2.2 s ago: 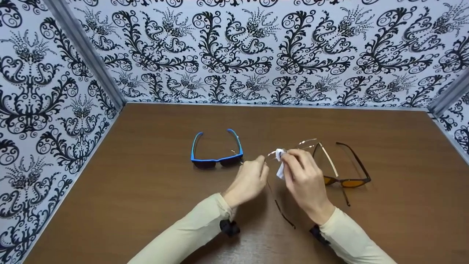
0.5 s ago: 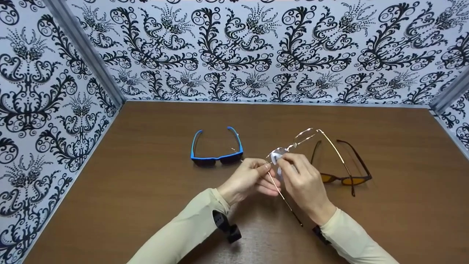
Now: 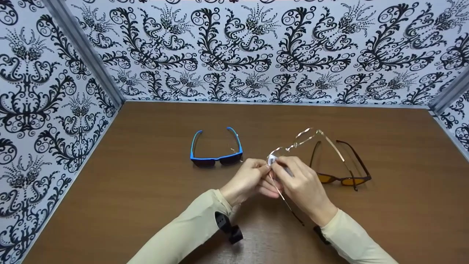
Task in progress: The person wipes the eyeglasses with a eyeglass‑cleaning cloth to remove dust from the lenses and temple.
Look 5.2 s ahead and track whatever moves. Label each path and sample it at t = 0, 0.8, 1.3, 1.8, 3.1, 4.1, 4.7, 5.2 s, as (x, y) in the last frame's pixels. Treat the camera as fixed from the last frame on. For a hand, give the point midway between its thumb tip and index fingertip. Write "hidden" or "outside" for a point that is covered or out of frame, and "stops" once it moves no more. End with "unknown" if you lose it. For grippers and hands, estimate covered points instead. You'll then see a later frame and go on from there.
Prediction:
gold wire-frame eyeglasses: (294, 146) (293, 149) (292, 147) (293, 149) (299, 149) (297, 151) (294, 155) (293, 157)
white cleaning cloth: (273, 160) (278, 162) (281, 161) (283, 160) (298, 163) (311, 149) (311, 152) (305, 161)
right hand: (278, 165) (283, 163) (286, 163) (288, 164) (305, 165) (318, 149) (317, 151) (309, 159)

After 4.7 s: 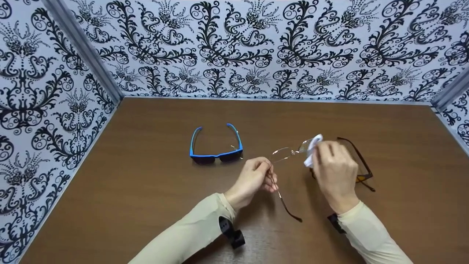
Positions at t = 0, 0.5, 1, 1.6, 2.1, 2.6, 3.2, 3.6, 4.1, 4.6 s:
gold wire-frame eyeglasses: (295, 153) (294, 154) (296, 153) (297, 153) (299, 152) (301, 151) (302, 151) (299, 149) (289, 150) (284, 144)
white cleaning cloth: (312, 150) (306, 158) (307, 157) (308, 156) (311, 153) (319, 150) (317, 152) (318, 149) (310, 156) (332, 143)
left hand: (273, 172) (273, 175) (276, 174) (276, 175) (277, 174) (279, 174) (280, 174) (277, 170) (268, 163) (258, 158)
right hand: (318, 149) (310, 157) (312, 156) (312, 153) (317, 148) (327, 147) (324, 148) (327, 145) (328, 144) (345, 139)

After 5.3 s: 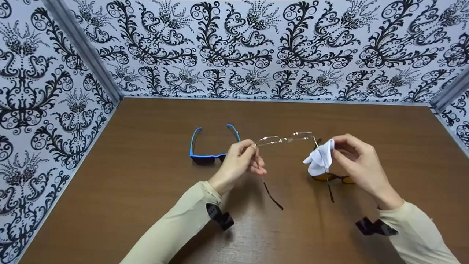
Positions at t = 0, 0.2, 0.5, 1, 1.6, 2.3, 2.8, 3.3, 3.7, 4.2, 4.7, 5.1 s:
gold wire-frame eyeglasses: (285, 139) (281, 136) (275, 131) (283, 140) (288, 144) (268, 130) (271, 131) (278, 143) (283, 151) (278, 150) (282, 157) (286, 167)
white cleaning cloth: (320, 158) (319, 169) (316, 183) (315, 170) (317, 162) (311, 191) (303, 191) (306, 175) (307, 166) (304, 205) (307, 181) (311, 176)
left hand: (259, 155) (255, 152) (250, 147) (256, 155) (260, 157) (244, 145) (245, 146) (250, 155) (254, 162) (251, 158) (255, 166) (259, 183)
right hand: (332, 150) (332, 161) (329, 174) (325, 160) (327, 151) (318, 181) (311, 180) (314, 165) (316, 158) (312, 197) (316, 172) (320, 166)

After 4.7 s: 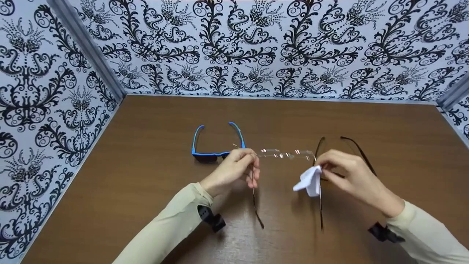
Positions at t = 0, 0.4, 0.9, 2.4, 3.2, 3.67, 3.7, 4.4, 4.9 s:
gold wire-frame eyeglasses: (284, 155) (289, 166) (288, 175) (289, 151) (290, 163) (293, 156) (293, 155) (296, 154) (289, 149)
white cleaning cloth: (310, 180) (314, 175) (309, 181) (277, 201) (278, 205) (291, 221) (292, 221) (274, 188) (283, 203)
left hand: (258, 165) (261, 182) (260, 188) (266, 176) (269, 180) (267, 178) (267, 178) (268, 177) (264, 171)
right hand: (319, 171) (323, 165) (319, 172) (282, 192) (280, 195) (292, 213) (294, 213) (279, 178) (284, 193)

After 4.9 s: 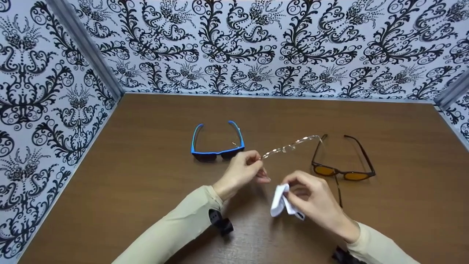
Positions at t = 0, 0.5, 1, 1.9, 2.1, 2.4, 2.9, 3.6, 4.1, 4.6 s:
gold wire-frame eyeglasses: (289, 147) (278, 141) (281, 150) (292, 160) (289, 158) (284, 152) (294, 162) (274, 143) (261, 120) (272, 103)
white cleaning cloth: (283, 202) (288, 200) (282, 219) (270, 200) (264, 202) (281, 226) (271, 203) (283, 229) (296, 231) (297, 233)
left hand: (264, 169) (254, 162) (257, 169) (264, 178) (262, 176) (258, 171) (265, 179) (250, 160) (240, 137) (247, 117)
right hand: (284, 192) (300, 196) (284, 211) (268, 182) (275, 200) (289, 221) (271, 188) (293, 223) (303, 223) (306, 226)

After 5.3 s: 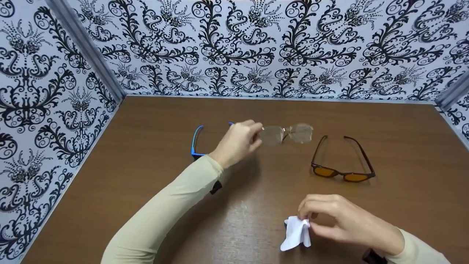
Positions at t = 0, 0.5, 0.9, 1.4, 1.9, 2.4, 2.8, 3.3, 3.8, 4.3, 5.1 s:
gold wire-frame eyeglasses: (287, 131) (285, 154) (283, 159) stops
white cleaning cloth: (296, 232) (296, 233) (297, 232) (299, 225) (321, 193) (362, 157) (363, 158) (368, 159) (376, 161) (347, 162) (337, 159)
dark-frame glasses with orange lenses: (341, 174) (341, 174) (341, 174) (341, 174) (341, 174) (341, 174) (342, 174) (345, 175) (350, 160) (355, 141) (339, 150)
left hand: (258, 139) (259, 162) (259, 168) (257, 168) (281, 156) (314, 160) (317, 168) (319, 167) (323, 154) (322, 158) (321, 175)
right hand: (308, 226) (308, 224) (309, 224) (310, 216) (333, 181) (378, 147) (381, 149) (387, 150) (394, 153) (358, 155) (337, 151)

